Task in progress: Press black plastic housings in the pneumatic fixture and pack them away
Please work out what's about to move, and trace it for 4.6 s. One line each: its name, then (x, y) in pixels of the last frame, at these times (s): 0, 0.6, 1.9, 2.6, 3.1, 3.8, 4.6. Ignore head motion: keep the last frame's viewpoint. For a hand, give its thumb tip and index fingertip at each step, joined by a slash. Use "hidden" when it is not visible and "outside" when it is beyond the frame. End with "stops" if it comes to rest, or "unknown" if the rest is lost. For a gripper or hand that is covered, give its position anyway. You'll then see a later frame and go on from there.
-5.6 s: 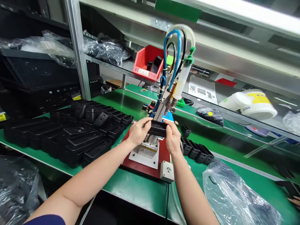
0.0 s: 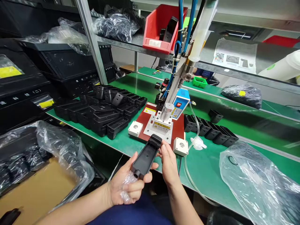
ribbed black plastic housing: (146, 157) (151, 151) (170, 108) (168, 108) (168, 108) (165, 106) (170, 109)
thin black rubber ring: (232, 161) (232, 161) (232, 161) hidden hidden (168, 104) hidden
left hand: (137, 153)/(155, 167) (145, 160)/(143, 142) (162, 101)/(165, 101) (145, 149)/(146, 150) (145, 146)/(145, 149) (144, 145)/(144, 148) (134, 138)/(135, 132)
right hand: (163, 145)/(157, 139) (166, 158)/(164, 141) (183, 105)/(177, 105) (232, 162)/(233, 166) unknown

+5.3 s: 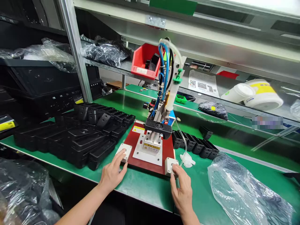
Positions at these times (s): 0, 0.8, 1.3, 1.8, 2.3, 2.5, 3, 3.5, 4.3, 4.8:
left hand: (124, 162)/(126, 155) (118, 173)/(121, 173) (118, 173)/(122, 173) (118, 173)/(122, 173) (118, 173)/(122, 173) (118, 173)/(122, 172) (118, 173)/(122, 172) (118, 174)/(122, 173) (119, 173)/(122, 172) (120, 171)/(122, 170)
right hand: (172, 175)/(173, 167) (180, 171)/(179, 171) (179, 171)/(178, 171) (179, 171)/(178, 171) stops

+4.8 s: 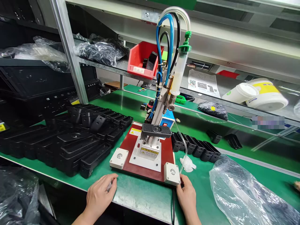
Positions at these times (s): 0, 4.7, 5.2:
black plastic cover shell: hidden outside (185, 221)
crumpled clear plastic film: hidden (147, 189) (144, 199)
left hand: (114, 179)/(117, 177) (165, 186)/(157, 175) (165, 199)/(162, 182)
right hand: (178, 179)/(176, 176) outside outside

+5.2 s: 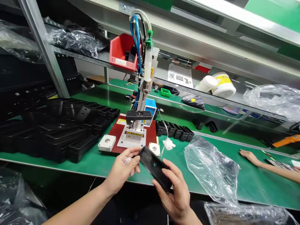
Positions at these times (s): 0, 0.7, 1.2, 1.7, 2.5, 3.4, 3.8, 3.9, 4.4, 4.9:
black plastic cover shell: (156, 167) (136, 165) (141, 135) (140, 110) (139, 111) stops
left hand: (142, 156)/(142, 150) (138, 163)/(137, 167) (138, 144)/(134, 127) (136, 108)/(133, 106) (130, 108)/(135, 105) (131, 106)/(134, 105) (116, 106)/(119, 103) (123, 105)/(123, 100) (129, 106)/(134, 105) (128, 108)/(133, 107)
right hand: (158, 177)/(162, 168) (139, 175)/(143, 140) (144, 141)/(151, 125) (143, 112)/(144, 106) (150, 109)/(146, 108) (150, 108)/(144, 108) (149, 109)/(144, 108) (149, 109)/(144, 108) (145, 108)/(139, 106) (145, 107)/(139, 107)

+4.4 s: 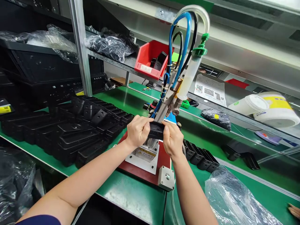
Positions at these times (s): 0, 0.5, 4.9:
left hand: (148, 122)/(153, 120) (147, 124)/(152, 122) outside

